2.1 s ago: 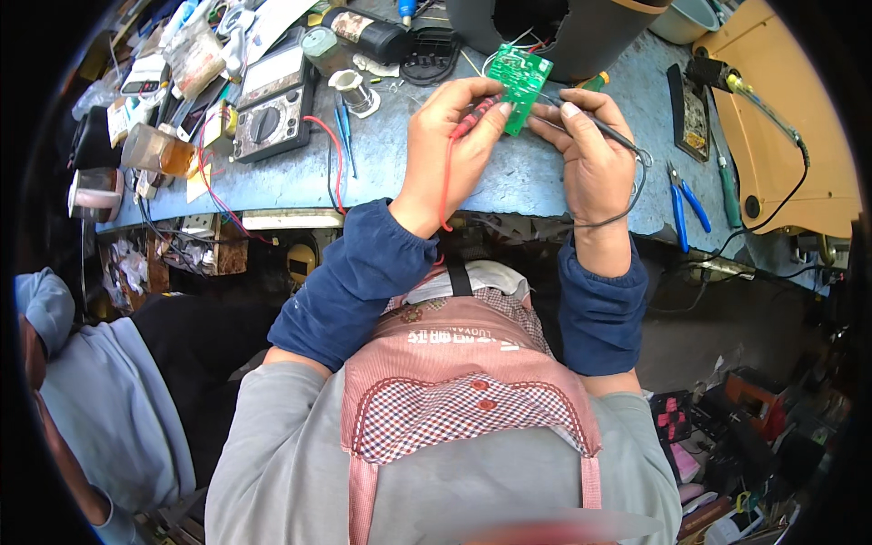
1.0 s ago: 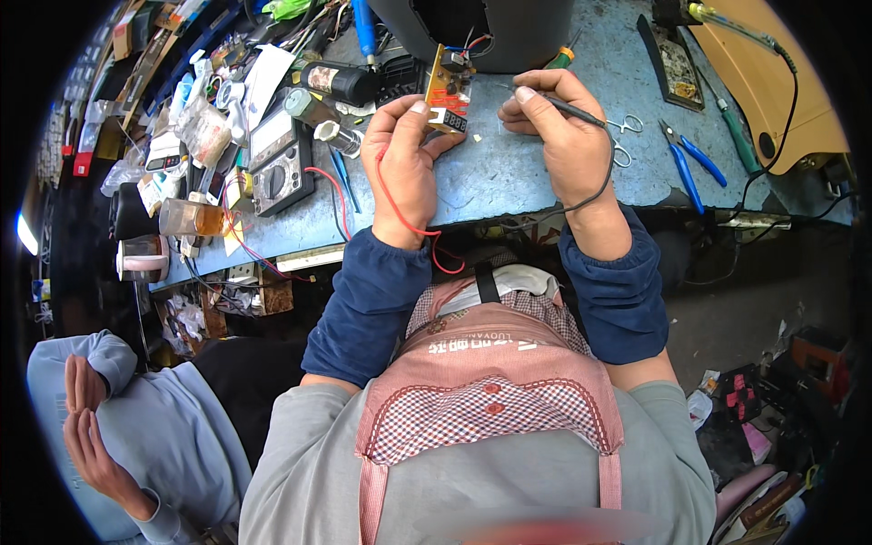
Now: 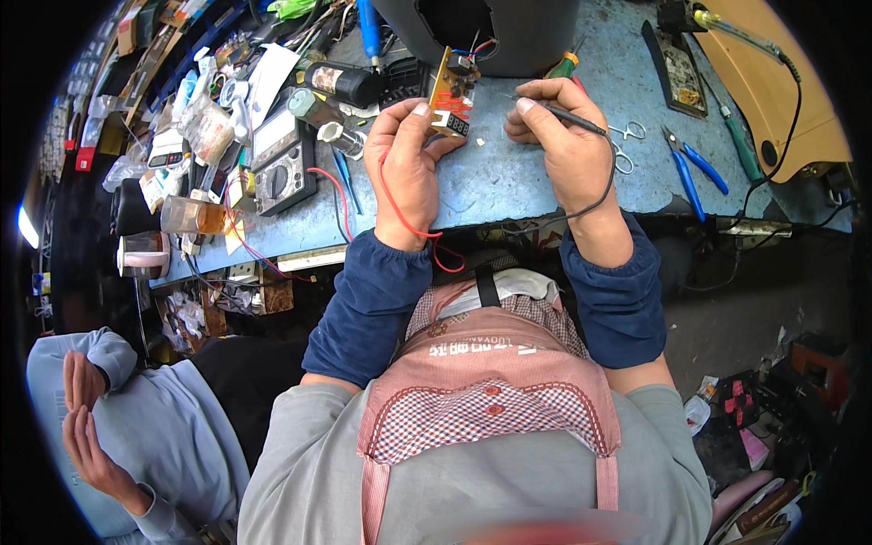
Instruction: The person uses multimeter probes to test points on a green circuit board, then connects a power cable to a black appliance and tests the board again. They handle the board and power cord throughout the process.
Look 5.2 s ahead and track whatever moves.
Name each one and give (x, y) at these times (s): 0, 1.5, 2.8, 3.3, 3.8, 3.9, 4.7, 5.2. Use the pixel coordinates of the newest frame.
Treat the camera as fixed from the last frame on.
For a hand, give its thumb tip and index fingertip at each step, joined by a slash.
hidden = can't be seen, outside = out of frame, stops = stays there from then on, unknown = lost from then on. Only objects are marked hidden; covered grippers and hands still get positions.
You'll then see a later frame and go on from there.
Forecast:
green circuit board: (452, 91) (381, 136) stops
red multimeter probe: hidden (495, 165) (254, 117) stops
black rice cooker: (484, 30) (484, 30) (484, 30) (484, 30) outside outside (457, 7) (491, 25)
green and yellow screwdriver: (563, 67) (563, 67) (563, 67) (563, 67) (563, 67) (563, 67) (619, 85) (631, 97)
small red screwdriver: (578, 83) (578, 83) (578, 83) (578, 83) (578, 83) (583, 83) (623, 87) (644, 90)
left hand: (417, 108)/(427, 101) (489, 151)/(487, 137) (241, 66)/(235, 40) outside outside outside outside outside
right hand: (523, 102)/(516, 93) (548, 102)/(551, 87) (560, 150)/(560, 144) (569, 78)/(576, 66) outside outside (607, 112)/(610, 100) (614, 128)/(609, 127)

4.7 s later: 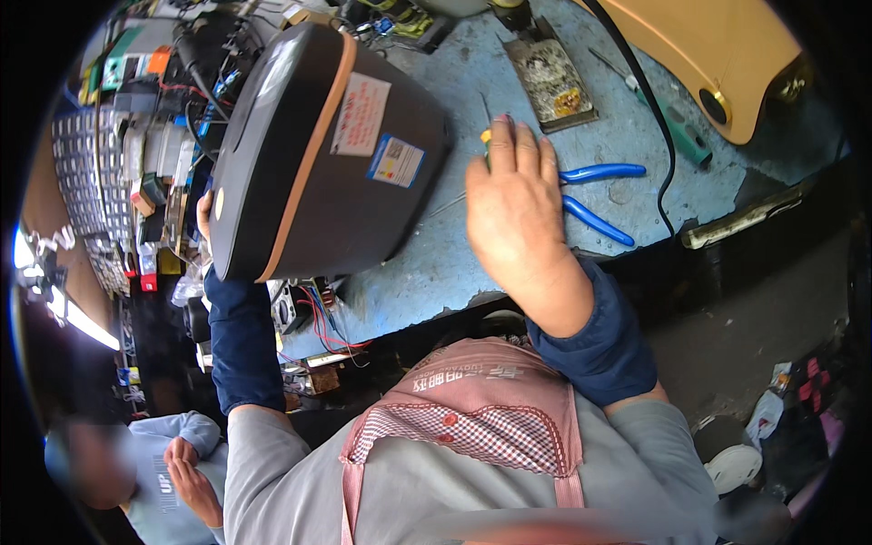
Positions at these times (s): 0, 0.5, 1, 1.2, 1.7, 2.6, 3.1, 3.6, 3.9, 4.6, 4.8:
black rice cooker: (320, 157) (341, 166) (339, 148) (339, 148) (339, 140) (324, 157) stops
green and yellow screwdriver: (488, 140) (497, 149) (508, 159) (489, 179) stops
small red screwdriver: (483, 150) (509, 133) (514, 126) (498, 140) stops
left hand: (204, 198)/(236, 172) (217, 171)/(254, 150) (211, 187)/(225, 166) (259, 308)/(273, 302) (322, 321)/(332, 321) (334, 344)/(332, 338) (331, 337)/(330, 333) (329, 334)/(329, 330) (330, 332)/(329, 329) (232, 339)/(246, 334) (189, 190)/(202, 182)
right hand: (483, 180)/(489, 161) (480, 204)/(487, 198) (513, 181)/(513, 154) (501, 207)/(501, 165) (506, 181)/(516, 128) (612, 262)/(620, 221) unknown

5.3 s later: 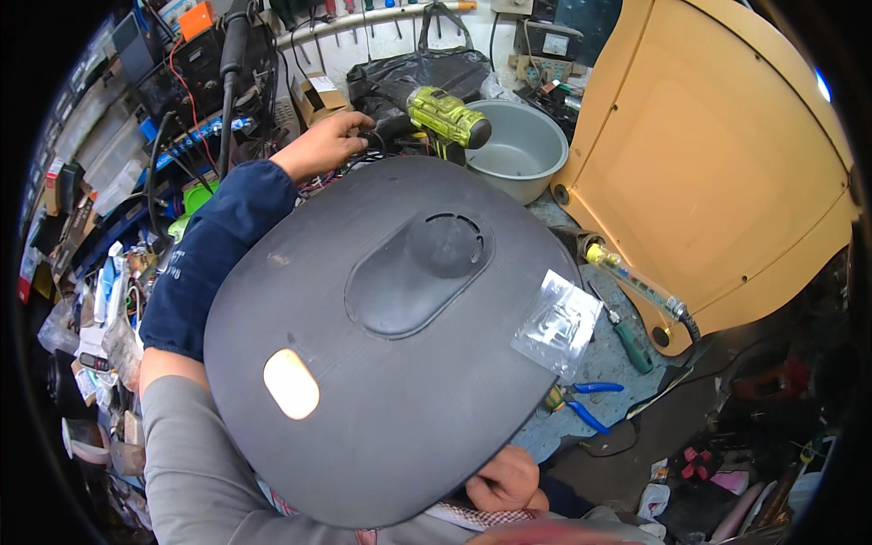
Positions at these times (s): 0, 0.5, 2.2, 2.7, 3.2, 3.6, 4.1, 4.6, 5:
black power cable with brown connector: hidden hidden (552, 35) (532, 4) (593, 164) outside outside outside outside
green and yellow screwdriver: (553, 399) (553, 399) (553, 399) (553, 399) (553, 399) (553, 399) (553, 399) (531, 380) (551, 429)
small red screwdriver: hidden (531, 357) (531, 357) (531, 357) (531, 357) (531, 357) (531, 357) (528, 320) (564, 304)
blue-handled cutters: (583, 401) (583, 401) (583, 401) (583, 401) (583, 401) (583, 401) (583, 401) (583, 401) (635, 419)
metal forceps: (511, 398) (511, 398) (511, 398) (511, 398) (511, 398) (511, 398) (511, 398) (502, 357) (549, 311)
left hand: (362, 143)/(372, 128) (310, 161)/(324, 155) (284, 492)/(291, 491) (288, 479)/(290, 476) (262, 478)/(266, 475) outside/(474, 503) outside/(443, 530) (420, 538)/(422, 527) (427, 530)/(431, 514)
right hand: (460, 473)/(465, 464) (453, 473)/(455, 465) (565, 16)/(567, 29) unknown

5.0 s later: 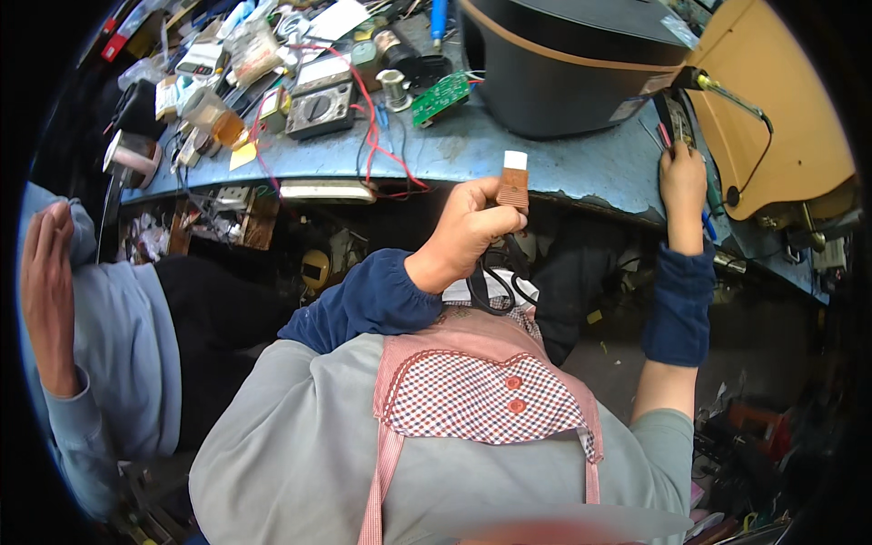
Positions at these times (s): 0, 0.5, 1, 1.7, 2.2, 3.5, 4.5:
black rice cooker: (572, 61) (571, 48) (620, 62) (610, 67) stops
black power cable with brown connector: (501, 270) (521, 174) (551, 151) (541, 170) (480, 217) (468, 237) (474, 235)
green and yellow screwdriver: (665, 144) (700, 163) stops
left hand: (514, 219)/(523, 208) (506, 129)/(504, 92) (550, 114)/(545, 107) (539, 150)/(532, 119) (484, 231)/(464, 165) (439, 237)/(438, 225) (441, 212)/(448, 218)
right hand: (666, 150)/(672, 147) (672, 82)/(640, 71) (701, 150)/(693, 123) (570, 164)/(557, 142) (494, 230)/(495, 215) (497, 247)/(483, 239) (497, 254)/(491, 227)

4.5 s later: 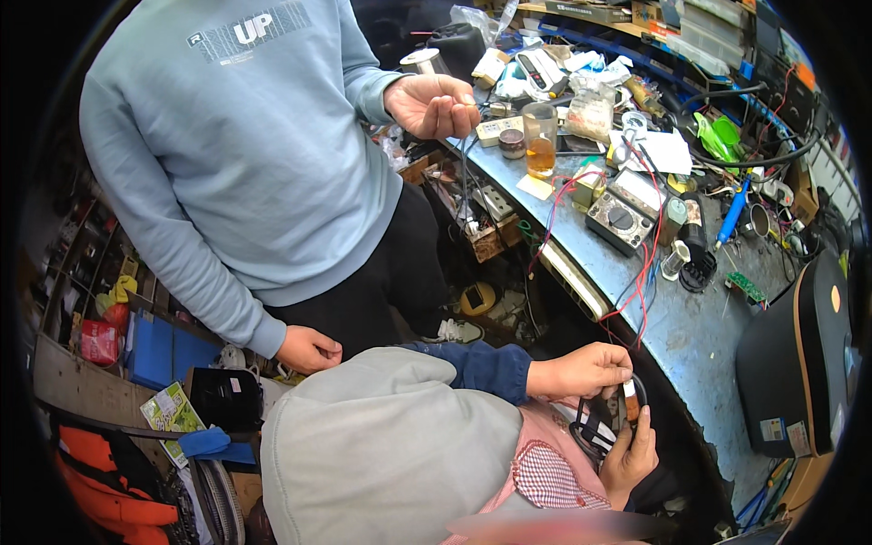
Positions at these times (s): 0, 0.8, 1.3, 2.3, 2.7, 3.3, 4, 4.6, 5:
black rice cooker: (797, 361) (797, 361) (797, 361) (799, 382) (808, 369) (801, 371) (801, 371) (806, 374) (794, 338)
black power cable with brown connector: (629, 406) (677, 520) outside (707, 493) (699, 475) (717, 503) (729, 523) (775, 526) (775, 526)
left hand: (629, 374)/(627, 380) (577, 432)/(582, 420) (842, 260)/(843, 234) (827, 305)/(821, 288) (828, 264)/(828, 267) (738, 293)/(746, 269) (723, 328)/(736, 302) (767, 325)/(780, 283) (724, 285)/(734, 265)

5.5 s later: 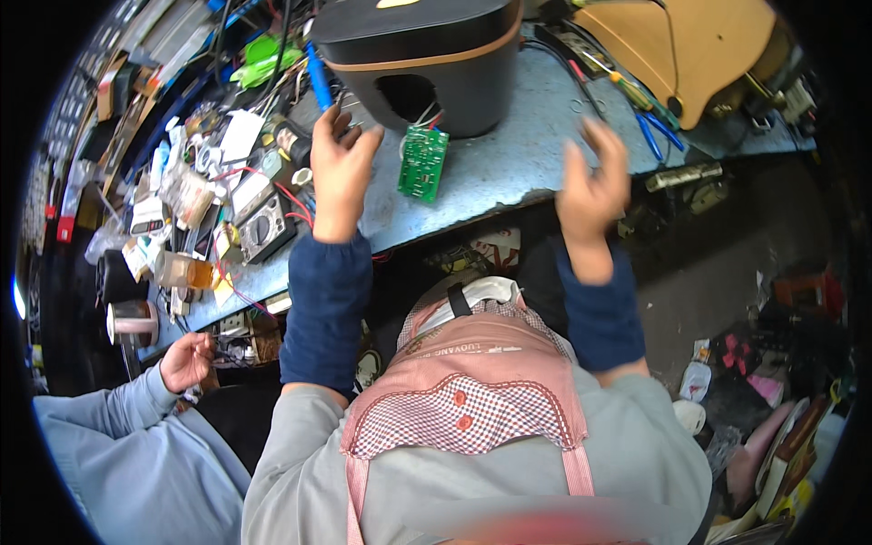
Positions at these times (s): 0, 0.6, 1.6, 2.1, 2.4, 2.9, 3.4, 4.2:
black power cable with brown connector: (583, 89) (626, 166) (494, 209) (525, 233) (571, 181) (579, 186) (570, 162) (618, 224)
left hand: (376, 127)/(337, 109) (507, 317)/(521, 305) (508, 216)/(499, 243) (495, 199)/(497, 200) (481, 189)/(482, 185) (481, 184)/(480, 181) (464, 192)/(474, 195) (593, 155)/(567, 126)
right hand: (567, 143)/(585, 122) (582, 255)/(585, 239) (639, 379)/(639, 373) (629, 368)/(630, 359) (659, 336)/(653, 332) (751, 312)/(758, 308) (706, 257)/(711, 251) (664, 183)/(666, 179)

